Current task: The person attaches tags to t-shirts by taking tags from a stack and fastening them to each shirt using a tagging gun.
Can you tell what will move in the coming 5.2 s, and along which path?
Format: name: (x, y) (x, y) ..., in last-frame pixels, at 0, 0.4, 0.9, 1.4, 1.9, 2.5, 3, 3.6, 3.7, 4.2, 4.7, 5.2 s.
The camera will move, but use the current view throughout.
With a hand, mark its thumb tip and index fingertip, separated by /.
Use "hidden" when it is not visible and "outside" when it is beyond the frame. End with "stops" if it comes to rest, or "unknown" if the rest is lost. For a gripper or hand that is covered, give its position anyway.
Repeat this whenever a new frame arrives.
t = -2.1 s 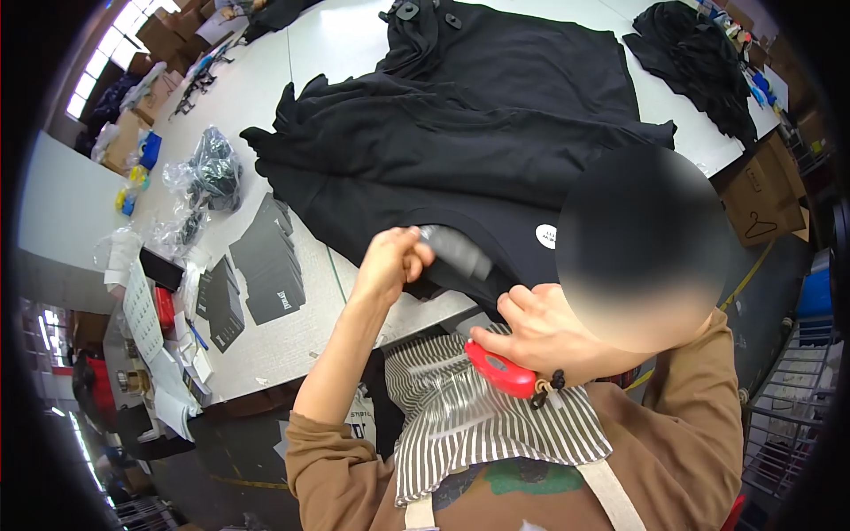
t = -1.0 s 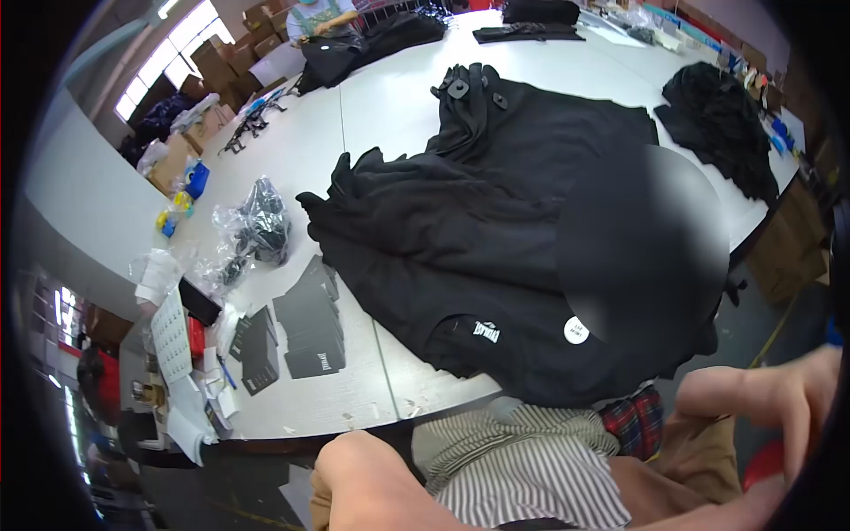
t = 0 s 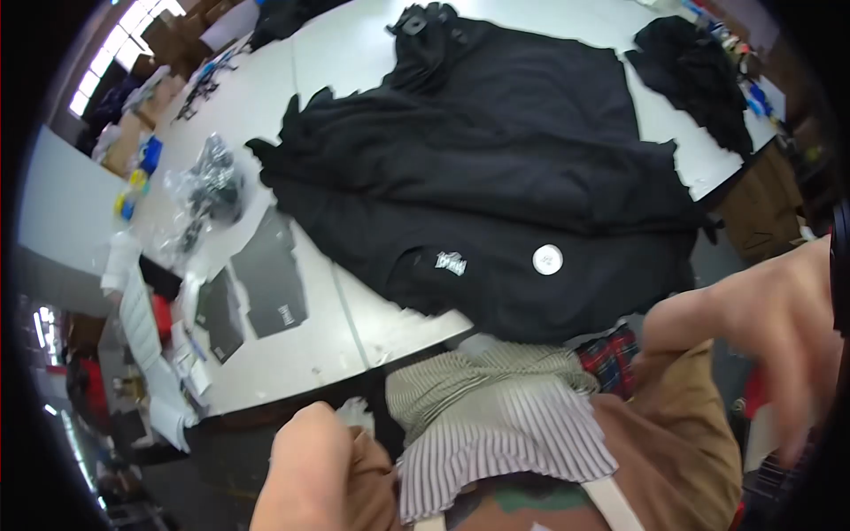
red tagging gun: (693, 316) (620, 221) (523, 136) (551, 125) (574, 328) (560, 191) (501, 301) (357, 367) (359, 364) (380, 357) (401, 300) (402, 314)
dark printed hang tag: hidden hidden hidden hidden hidden (214, 347) (226, 339) (290, 351) (289, 348) (298, 337) (304, 325) (316, 347)

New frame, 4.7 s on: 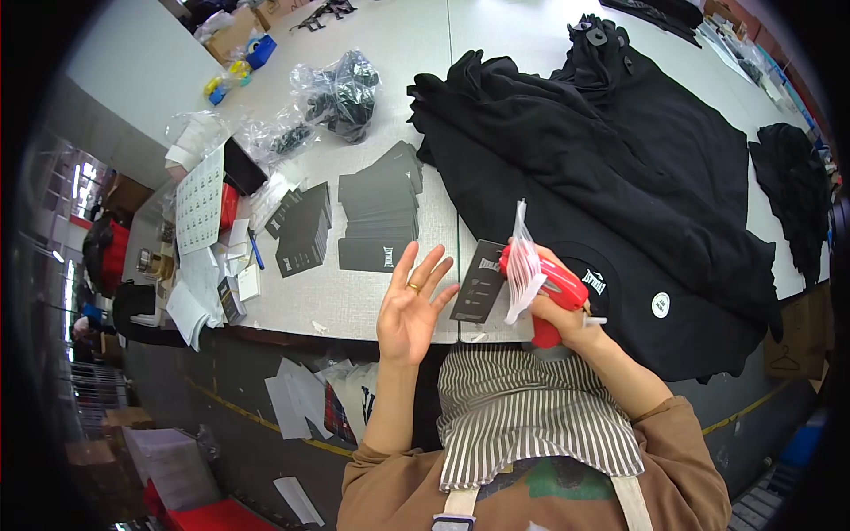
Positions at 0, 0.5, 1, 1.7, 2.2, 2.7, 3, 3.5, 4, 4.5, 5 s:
red tagging gun: (550, 289) (541, 302) (533, 325) (587, 338) (557, 325) (569, 312) (583, 309) (606, 390) (695, 197) (633, 379) (529, 361)
black t-shirt: (619, 268) (619, 268) (619, 268) (619, 268) (619, 268) (619, 268) (619, 268) (619, 272) (631, 198) hidden hidden
dark printed hang tag: (479, 281) (475, 307) (473, 329) (559, 320) (555, 321) (553, 321) (551, 321) (601, 324) hidden hidden hidden
grey logo hang tag: (372, 255) (372, 255) (377, 256) (549, 330) hidden hidden hidden (594, 320) hidden hidden hidden
left hand: (425, 290)/(423, 252) (352, 278)/(334, 258) (358, 265)/(352, 263) (534, 274)/(536, 274) (536, 270)/(540, 272) (538, 295)/(543, 280) (526, 292)/(531, 281) (565, 270)/(557, 280) (547, 283)/(554, 278) (322, 271)/(319, 277) (297, 241)/(283, 236)
right hand: (520, 312)/(512, 252) (521, 324)/(508, 269) (517, 351)/(497, 302) (565, 354)/(567, 300) (551, 333)/(560, 280) (559, 322)/(568, 274) (574, 329)/(575, 283) (624, 392)/(616, 361) (695, 173)/(683, 177) (622, 394)/(614, 365) (517, 388)/(502, 363)

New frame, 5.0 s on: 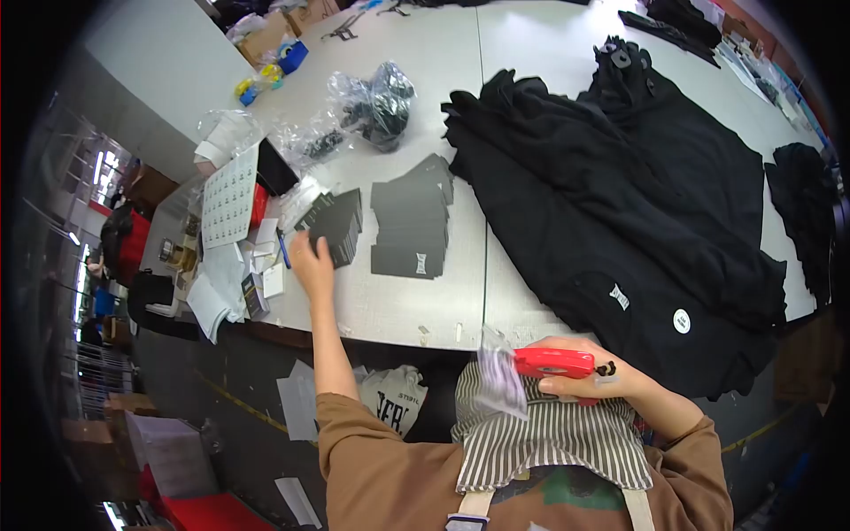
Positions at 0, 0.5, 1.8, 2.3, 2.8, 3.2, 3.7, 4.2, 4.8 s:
red tagging gun: (554, 364) (564, 348) (487, 361) (521, 352) (525, 359) (615, 347) (591, 335) (608, 317) (631, 372)
dark printed hang tag: (332, 247) (331, 273) (444, 316) (470, 356) (494, 351) (575, 330) (584, 324) (592, 330) (570, 303)
grey logo hang tag: (404, 262) (404, 262) (404, 262) (400, 260) (475, 313) (559, 338) (564, 339) (570, 339) (557, 302)
left hand: (326, 241)/(312, 235) (337, 245)/(319, 223) (443, 312)/(444, 330) (385, 266)/(376, 265) (470, 312)/(470, 326) (559, 285)/(562, 292) (574, 281)/(577, 282) (566, 302)/(567, 294) (551, 272)/(553, 281)
right hand: (541, 389)/(527, 365) (548, 372)/(535, 350) (491, 369)/(467, 318) (515, 370)/(497, 321) (524, 356)/(509, 310) (591, 362)/(592, 308) (584, 335)/(595, 291) (593, 334)/(603, 285) (637, 382)/(628, 350)

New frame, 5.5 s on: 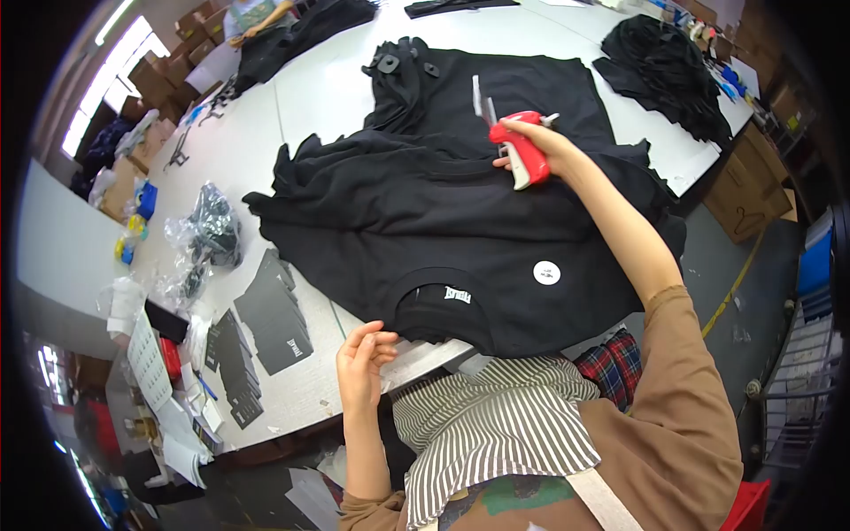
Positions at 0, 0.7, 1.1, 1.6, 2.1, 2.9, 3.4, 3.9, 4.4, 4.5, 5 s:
red tagging gun: (521, 149) (456, 393) (375, 411) (368, 385) (403, 383) (475, 344) (451, 353) (449, 338) (469, 327) (526, 294) (549, 409)
black t-shirt: (485, 264) (485, 264) (485, 264) (485, 264) (485, 264) (485, 264) (485, 264) (485, 264) (485, 264) (485, 264) (503, 272)
dark printed hang tag: (247, 409) (249, 410) (284, 414) (303, 379) (320, 409) (406, 343) (413, 340) (422, 338) (432, 334) (418, 339) (494, 300)
grey logo hang tag: (284, 349) (284, 349) (284, 349) (284, 349) (288, 351) (434, 357) hidden hidden hidden (426, 346) (487, 303)
left hand: (368, 339)/(376, 328) (249, 414)/(245, 424) (277, 398)/(277, 395) (334, 377)/(335, 379) (275, 363)/(262, 365) (408, 324)/(409, 325) (412, 311)/(415, 309) (415, 318)/(415, 309) (414, 332)/(412, 324) (405, 338)/(404, 333) (431, 288)/(436, 295)
right hand: (503, 125)/(501, 138) (451, 418)/(431, 398) (382, 419)/(335, 393) (373, 396)/(330, 365) (413, 397)/(367, 370) (458, 372)/(432, 325) (451, 354)/(430, 315) (446, 343)/(431, 301) (467, 345)/(450, 302) (505, 319)/(490, 271) (574, 387)/(550, 368)

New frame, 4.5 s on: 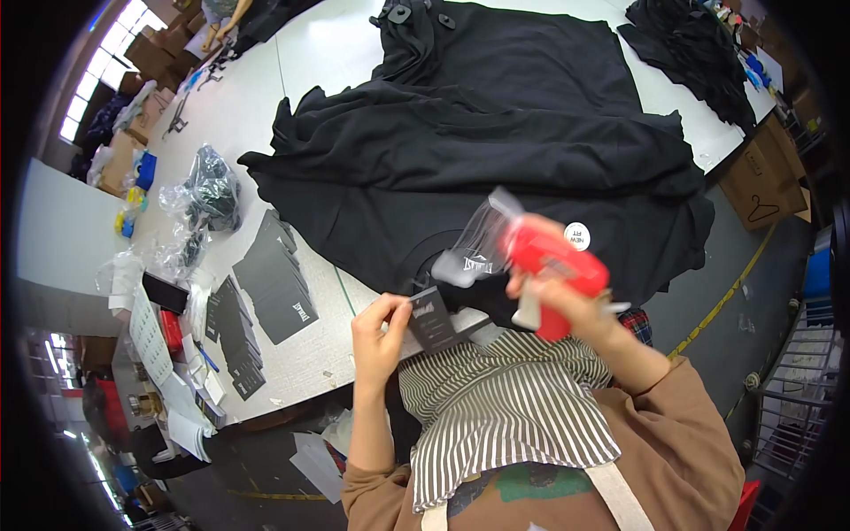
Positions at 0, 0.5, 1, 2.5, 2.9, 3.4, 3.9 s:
red tagging gun: (554, 269) (569, 398) (550, 102) (477, 319) (408, 371) (365, 386) (394, 358)
black t-shirt: (498, 228) (523, 239) (500, 139) hidden hidden hidden hidden
dark printed hang tag: (430, 320) (500, 275) hidden hidden hidden hidden hidden
grey logo hang tag: (437, 319) (505, 273) hidden hidden hidden hidden hidden
dark printed hang tag: hidden hidden (245, 398) (235, 389) (238, 387) (252, 391) (284, 405)
left hand: (414, 311)/(412, 304) (444, 256)/(449, 263) (426, 288)/(439, 281) (247, 379)/(246, 386) (247, 387)/(242, 392) (311, 361)/(326, 367) (308, 310)/(278, 314)
right hand: (530, 297)/(514, 239) (596, 374)/(574, 353) (535, 78)/(524, 91) (465, 326)/(443, 320) (405, 384)/(384, 370) (375, 386)/(326, 360) (401, 376)/(356, 341)

